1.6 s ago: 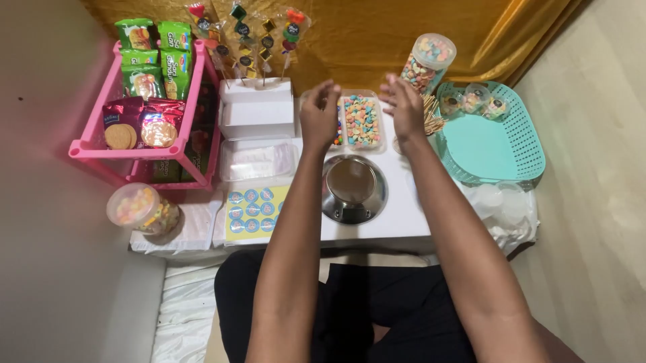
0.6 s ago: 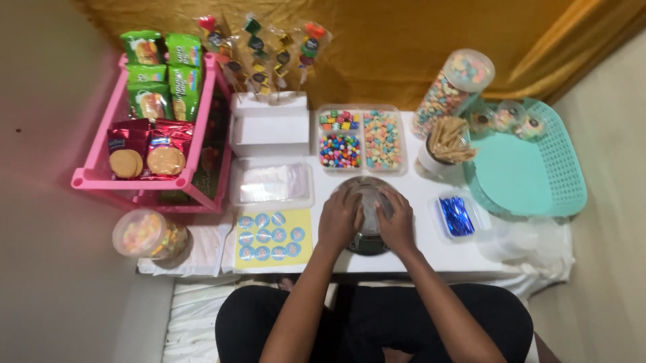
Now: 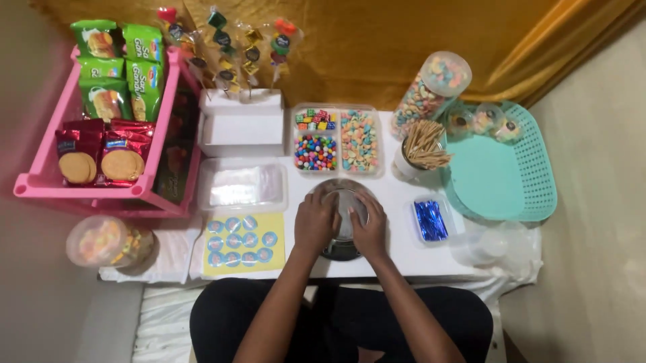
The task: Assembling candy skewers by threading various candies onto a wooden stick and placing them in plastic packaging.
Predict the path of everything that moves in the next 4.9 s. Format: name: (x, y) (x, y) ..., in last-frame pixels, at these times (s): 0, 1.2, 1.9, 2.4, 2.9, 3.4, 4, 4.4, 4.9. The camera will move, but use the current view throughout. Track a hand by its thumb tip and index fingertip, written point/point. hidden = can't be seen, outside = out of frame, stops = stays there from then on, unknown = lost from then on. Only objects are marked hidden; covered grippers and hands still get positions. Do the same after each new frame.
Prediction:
wooden skewer: hidden hidden (397, 203) (350, 223) (345, 218) stops
red dice candy: hidden hidden hidden hidden hidden hidden (315, 116) (331, 130) (345, 177)
left hand: (335, 209)/(335, 194) (336, 210)/(335, 196) (337, 210)/(338, 197) (346, 204)/(345, 211) (346, 208)/(341, 213) stops
right hand: (351, 208)/(353, 196) (428, 164)/(430, 160) (398, 166)/(402, 162) (336, 189)/(335, 181) (324, 133)/(321, 125) (314, 127)/(318, 122) (315, 126)/(313, 121) (335, 131)/(333, 131) (348, 179)/(347, 175)

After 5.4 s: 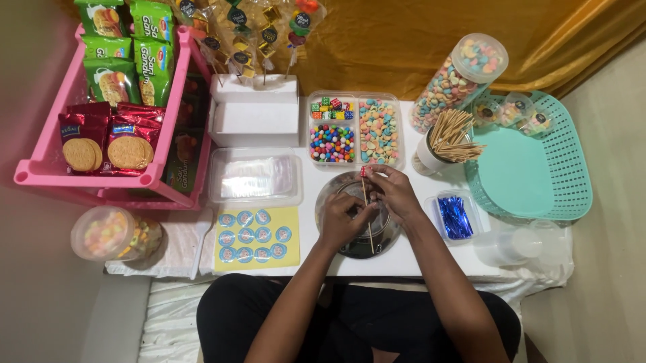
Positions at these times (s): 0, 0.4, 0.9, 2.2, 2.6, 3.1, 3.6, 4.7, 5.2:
red dice candy: (364, 172) (371, 170) (366, 178) (360, 170) (364, 175) (364, 176) (359, 173) (368, 188) (367, 188)
left hand: (375, 206)/(364, 211) (375, 199)/(368, 204) (371, 200)/(370, 200) (356, 169)/(356, 168) (363, 176)/(360, 174) (363, 179)/(363, 179) (357, 177)/(358, 180) (365, 192)/(363, 193) (364, 189)/(362, 190)
right hand: (368, 171)/(367, 169) (375, 170)/(375, 163) (366, 180)/(364, 169) (365, 188)/(364, 182) (364, 187)/(364, 183) (365, 185)/(368, 182) (382, 219)/(371, 215) (374, 216)/(366, 213) (374, 216)/(365, 213)

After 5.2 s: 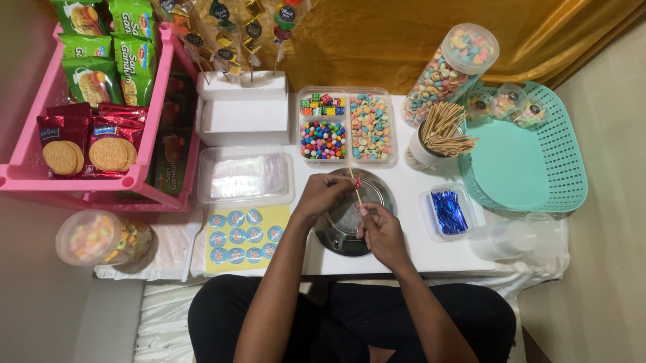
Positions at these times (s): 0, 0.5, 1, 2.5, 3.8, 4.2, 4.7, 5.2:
red dice candy: hidden hidden hidden hidden (335, 147) (341, 153) (341, 155) (345, 159)
left hand: (354, 185)/(352, 185) (355, 187)/(353, 188) (356, 180)/(352, 191) (328, 102)/(327, 100) (334, 145)/(329, 145) (339, 145)/(332, 150) (341, 147)/(334, 152) (345, 152)/(338, 156)

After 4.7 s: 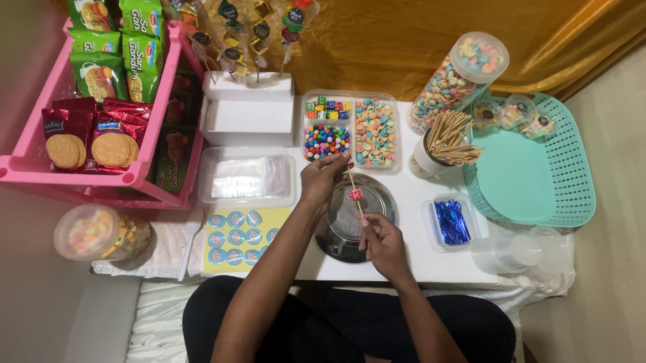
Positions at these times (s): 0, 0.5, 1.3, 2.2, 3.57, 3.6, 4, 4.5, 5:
red dice candy: (355, 195) (358, 192) (360, 189) stops
red dice candy: (348, 161) (352, 166) (358, 172) (359, 177) (362, 175) (362, 176) (362, 174) (362, 175) (357, 177)
left hand: (349, 154)/(341, 157) (352, 158)/(344, 161) (362, 171)/(351, 172) (365, 180)/(352, 176) (341, 105)/(336, 106) (341, 102)/(337, 103) (343, 102)/(336, 102) (343, 101)/(340, 101) (337, 136)/(336, 131)

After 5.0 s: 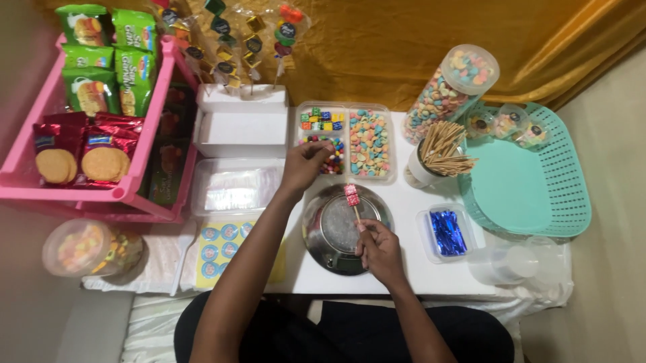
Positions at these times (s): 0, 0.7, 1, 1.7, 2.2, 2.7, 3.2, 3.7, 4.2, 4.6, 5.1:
red dice candy: (330, 147) (335, 171) (335, 172) (333, 169) (336, 170) (341, 174) (344, 177) (347, 180) stops
left hand: (329, 150)/(329, 145) (331, 168)/(332, 163) (332, 171)/(334, 165) (337, 169)/(331, 165) (339, 170)/(332, 169) (343, 174)/(336, 171) (345, 180)/(339, 179) (348, 182)/(343, 184) (350, 186)/(346, 188) (353, 190)/(346, 190) (358, 198)/(349, 192)

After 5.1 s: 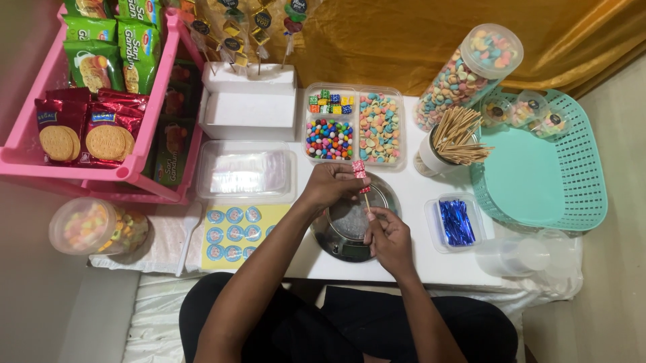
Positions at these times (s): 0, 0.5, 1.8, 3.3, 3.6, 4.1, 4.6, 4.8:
wooden skewer: (367, 202) (367, 208) (368, 221) (365, 222) (366, 222) (366, 222) (364, 217) (365, 216)
red dice candy: (364, 188) (364, 194) (366, 210) (364, 212) (364, 210) (363, 210) (362, 205) (362, 204)
red dice candy: (361, 177) (361, 185) (364, 200) hidden (362, 200) (361, 201) (359, 196) (360, 194)
red dice candy: (358, 166) (357, 173) (362, 190) (358, 189) stops
left hand: (367, 183)/(358, 176) (369, 181)/(353, 176) (366, 211)/(366, 199) (364, 210)/(364, 199) (366, 211)/(362, 193) (366, 214)/(363, 193) (263, 171)/(231, 160) (262, 173)/(242, 168)
right hand: (371, 217)/(365, 211) (372, 222)/(365, 218) (369, 237)/(370, 235) (368, 238)/(370, 234) (369, 236)/(371, 228) (370, 237)/(370, 226) (372, 232)/(378, 217) (372, 233)/(379, 219)

